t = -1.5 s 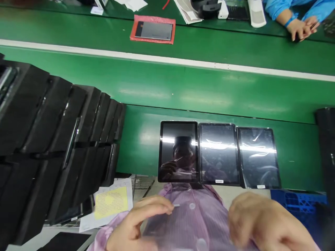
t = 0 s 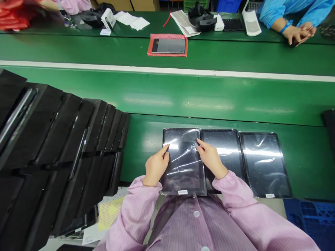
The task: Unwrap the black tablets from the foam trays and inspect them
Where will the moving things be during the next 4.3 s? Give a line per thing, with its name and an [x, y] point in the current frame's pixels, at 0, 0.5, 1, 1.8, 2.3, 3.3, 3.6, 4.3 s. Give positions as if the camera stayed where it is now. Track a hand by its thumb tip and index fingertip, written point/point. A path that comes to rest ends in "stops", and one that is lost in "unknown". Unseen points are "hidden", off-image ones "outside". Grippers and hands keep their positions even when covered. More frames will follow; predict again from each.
clear plastic film with label: [183, 162] [180, 157] [180, 157] [178, 155] stops
clear plastic film with label: [222, 157] [222, 157] [222, 157] [230, 183] [220, 160] [220, 160] [221, 154] [221, 154]
clear plastic film with label: [265, 165] [265, 165] [265, 165] [265, 165] [265, 165] [265, 165] [266, 162] [275, 182]
left hand: [166, 153]/[168, 146] [174, 152]/[176, 149] [194, 150]/[187, 133] [202, 175]/[204, 164] [199, 154]/[205, 139] [221, 139]/[215, 126] [249, 178]/[249, 165] [246, 169]/[247, 159]
right hand: [197, 145]/[193, 139] [171, 211]/[167, 189] [204, 174]/[198, 163] [252, 202]/[241, 213] [245, 186]/[230, 181] [245, 188]/[236, 179] [266, 132]/[260, 128] [301, 179]/[285, 177]

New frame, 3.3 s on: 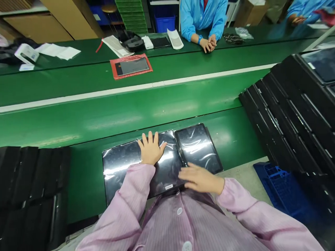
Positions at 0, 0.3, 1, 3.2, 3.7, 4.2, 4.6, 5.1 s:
black tablet: [121, 171] [121, 171] [121, 171] [99, 167] [137, 164] [172, 161] [169, 178] [167, 187]
black tablet: [163, 162] [163, 162] [163, 162] hidden hidden hidden [170, 166] [168, 175]
black tablet: [198, 149] [198, 149] [198, 149] hidden hidden hidden [164, 168] [162, 177]
clear plastic film with label: [198, 149] [198, 150] [201, 164] hidden hidden hidden hidden hidden
left hand: [163, 142]/[156, 133] [191, 168]/[191, 157] [183, 162]/[184, 153] [86, 168]/[88, 170] unknown
right hand: [186, 179]/[178, 174] [199, 124]/[195, 122] [222, 155]/[213, 157] unknown

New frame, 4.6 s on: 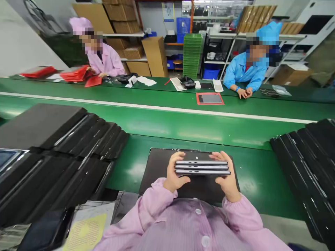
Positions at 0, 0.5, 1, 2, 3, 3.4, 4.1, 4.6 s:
black tablet: [203, 172] [205, 169] [206, 175] [208, 178] [205, 180] [202, 170] [203, 166] [206, 167]
black tablet: [202, 167] [199, 174] [200, 183] [196, 185] [204, 191] stops
black tablet: [202, 163] [200, 167] [202, 174] [200, 175] [209, 188] [208, 185] stops
left hand: [190, 180]/[182, 161] [188, 183]/[184, 166] [189, 192]/[185, 170] [188, 191]/[184, 171] [197, 150]/[198, 145] [199, 152]/[200, 146] [201, 154]/[201, 146] [203, 158]/[202, 146]
right hand: [213, 177]/[213, 159] [216, 183]/[215, 166] [218, 191]/[217, 171] [218, 194]/[217, 172] [204, 171]/[204, 170] [205, 151]/[202, 147] [205, 155]/[203, 148] [206, 159]/[203, 148]

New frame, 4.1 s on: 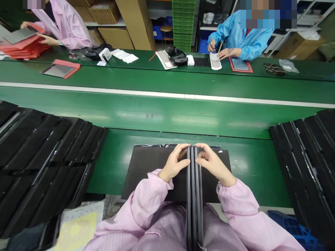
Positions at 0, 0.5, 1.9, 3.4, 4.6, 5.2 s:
black tablet: [189, 197] [190, 198] [192, 189] [195, 214] [197, 167] outside
black tablet: [194, 197] [195, 198] [197, 189] [201, 215] [202, 168] hidden
black tablet: [199, 197] [200, 198] [202, 189] [207, 216] [208, 169] hidden
left hand: [191, 159]/[191, 147] [193, 164]/[192, 146] [194, 163]/[193, 143] [194, 161]/[206, 169] unknown
right hand: [196, 158]/[194, 147] [197, 164]/[194, 147] [194, 157]/[195, 146] [207, 157]/[202, 139] [213, 170]/[214, 146] [256, 216]/[229, 151]

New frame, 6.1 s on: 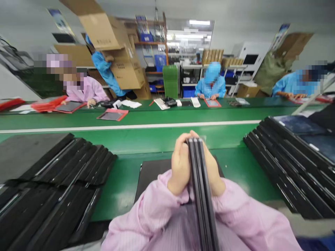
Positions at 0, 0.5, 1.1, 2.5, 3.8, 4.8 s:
black tablet: [196, 194] [189, 192] [190, 194] [183, 178] [185, 191] [177, 181]
black tablet: [202, 194] [194, 192] [195, 193] hidden hidden hidden
black tablet: [208, 194] [199, 192] [199, 193] hidden hidden [212, 174]
clear plastic wrap: hidden hidden hidden [183, 178] [185, 191] [177, 181]
left hand: [184, 143]/[191, 137] [178, 144]/[185, 145] [179, 146]/[186, 146] [177, 185]/[173, 178] [164, 190]/[165, 186] [161, 191]/[162, 183]
right hand: [197, 143]/[189, 133] [187, 145]/[181, 145] [193, 148]/[187, 144] [201, 151]/[200, 150] [195, 178]/[193, 177] [195, 164]/[206, 173]

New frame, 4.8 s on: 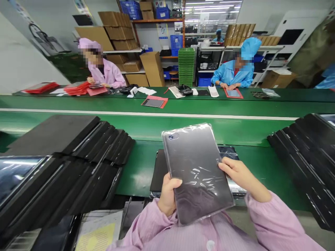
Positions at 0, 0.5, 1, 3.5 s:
black tablet: [197, 174] [207, 173] [207, 173] [202, 169]
clear plastic wrap: [197, 174] [184, 178] [167, 183] hidden
left hand: [181, 182]/[182, 174] [190, 194]/[192, 183] [189, 194]/[190, 184] [183, 192]/[185, 185]

